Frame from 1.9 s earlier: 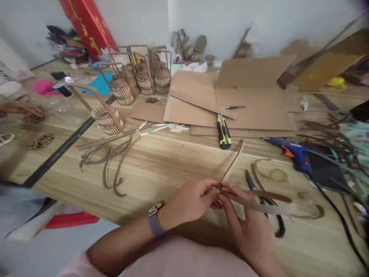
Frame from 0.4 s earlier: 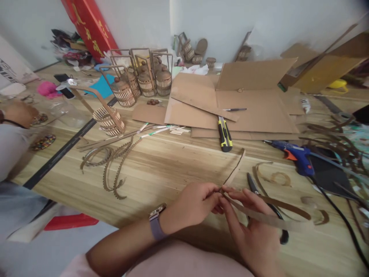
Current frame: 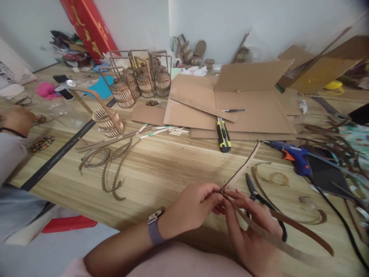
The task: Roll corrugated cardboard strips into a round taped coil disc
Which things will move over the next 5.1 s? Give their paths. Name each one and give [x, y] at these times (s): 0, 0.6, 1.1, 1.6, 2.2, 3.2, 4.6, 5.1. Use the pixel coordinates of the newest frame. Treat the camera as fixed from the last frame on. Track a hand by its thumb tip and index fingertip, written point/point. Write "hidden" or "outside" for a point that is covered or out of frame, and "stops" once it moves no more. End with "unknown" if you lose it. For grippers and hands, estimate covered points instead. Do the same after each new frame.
long straight corrugated cardboard strip: [232, 179] [228, 180] [226, 183] [224, 183] [223, 184] [225, 187] stops
thin brown paper liner strip: [326, 263] [312, 247] [326, 243] [306, 247] [300, 247] [320, 245] [313, 236] [283, 216]
right hand: [227, 201]/[232, 196] [229, 199]/[236, 195] [233, 194]/[237, 189] [226, 197]/[228, 192] [226, 197]/[226, 194] [239, 194]/[238, 199] [239, 196]/[238, 198] [229, 198]/[227, 194]

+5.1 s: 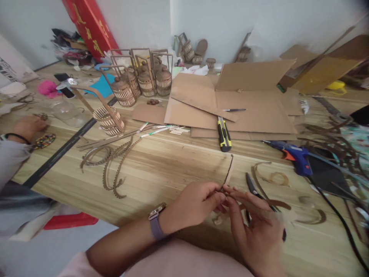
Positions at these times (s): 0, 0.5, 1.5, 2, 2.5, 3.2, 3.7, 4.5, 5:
thin brown paper liner strip: [283, 215] [303, 215] [306, 218] [320, 227] [315, 230] [311, 224] [331, 239] [346, 261] [343, 255]
right hand: [229, 197]/[227, 193] [238, 196]/[246, 198] [235, 197]/[249, 195] [236, 197]/[245, 194] [229, 203]/[236, 196] [228, 201]/[236, 195] [240, 194]/[245, 199] [240, 194]/[244, 199] [236, 193]/[237, 196]

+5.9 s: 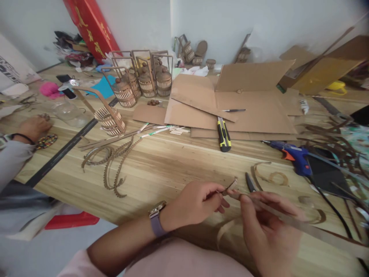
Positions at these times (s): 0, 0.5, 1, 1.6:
thin brown paper liner strip: [352, 248] [339, 269] [349, 246] [346, 265]
left hand: [223, 196]/[235, 201] [226, 194]/[236, 198] [227, 192]/[232, 201] [230, 192]/[232, 203]
right hand: [245, 193]/[247, 198] [231, 195]/[234, 192] [229, 197]/[231, 192] [236, 197]/[236, 197]

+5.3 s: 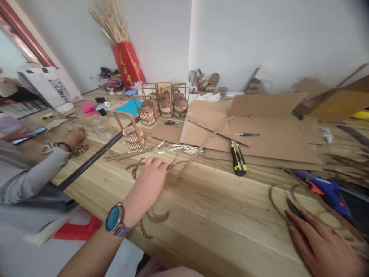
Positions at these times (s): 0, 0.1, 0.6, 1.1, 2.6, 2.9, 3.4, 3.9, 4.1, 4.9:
looped corrugated cardboard strip: [136, 168] [196, 165] [210, 180] [231, 187] [243, 180] stops
curved corrugated cardboard strip: [157, 192] [183, 189] [217, 205] [225, 202] [229, 188] [239, 191] [237, 212] [216, 230] [215, 229] [219, 226]
curved corrugated cardboard strip: [145, 196] [171, 189] [220, 210] [210, 199] [184, 172] stops
left hand: [164, 170]/[168, 173] [188, 179]/[190, 182] [206, 210]/[208, 196] [200, 196]/[198, 198] [195, 182]/[194, 185] [202, 169]/[203, 162] [227, 221]/[222, 227] [243, 209]/[237, 220] [248, 222]/[238, 229] [261, 224]/[243, 231]
right hand: [290, 229]/[285, 214] [289, 227]/[283, 212] [254, 215]/[245, 201] [252, 201]/[240, 201] [259, 209]/[254, 207] [257, 210]/[253, 209] [248, 211]/[242, 210] [244, 214]/[235, 211] [243, 223]/[241, 227] [247, 223]/[245, 229]

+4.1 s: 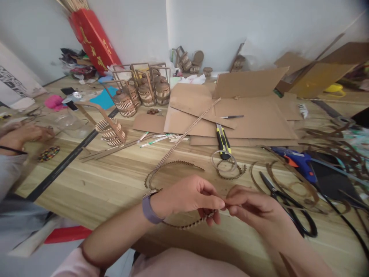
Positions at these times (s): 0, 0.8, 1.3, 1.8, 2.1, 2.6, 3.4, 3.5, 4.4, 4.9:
curved corrugated cardboard strip: [196, 223] [200, 222] [204, 218] [221, 208] [232, 203] [234, 204] [235, 192] [235, 192] [235, 194] [235, 198]
left hand: [231, 206]/[222, 213] [242, 207]/[226, 214] [261, 210]/[233, 212] [254, 208]/[235, 211] [238, 204]/[232, 212] [237, 205]/[230, 214] [243, 198]/[236, 203] [245, 199]/[233, 204] [248, 201]/[232, 203] [238, 201]/[230, 204]
right hand: [226, 207]/[224, 211] [230, 207]/[228, 212] [235, 204]/[237, 210] [236, 198]/[237, 206] [233, 200]/[237, 208] [228, 207]/[241, 214] [238, 193]/[230, 190] [239, 193]/[230, 189] [235, 195]/[233, 199] [232, 198]/[236, 206]

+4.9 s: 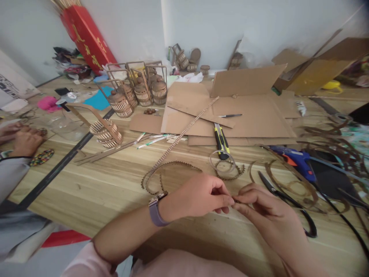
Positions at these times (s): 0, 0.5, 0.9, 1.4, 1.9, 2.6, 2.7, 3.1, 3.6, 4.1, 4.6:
curved corrugated cardboard strip: [234, 201] [234, 204] [233, 200] [233, 194] [233, 198] [233, 198] [233, 195] [235, 194] [237, 193] [235, 198] [228, 199]
left hand: [237, 204]/[229, 207] [234, 206]/[225, 210] [230, 203]/[223, 204] [232, 198]/[228, 200] [231, 200]/[231, 203] [231, 199]/[228, 201] [231, 196]/[227, 197] [237, 200]/[229, 198] [239, 197]/[235, 200] [232, 201]/[231, 201] [230, 205]/[223, 197]
right hand: [231, 201]/[235, 209] [227, 203]/[241, 215] [230, 201]/[233, 207] [235, 198]/[227, 193] [231, 199]/[230, 200] [232, 200]/[231, 202] [233, 198]/[229, 196] [239, 198]/[228, 188] [241, 199]/[234, 193] [235, 199]/[231, 196] [230, 203]/[223, 199]

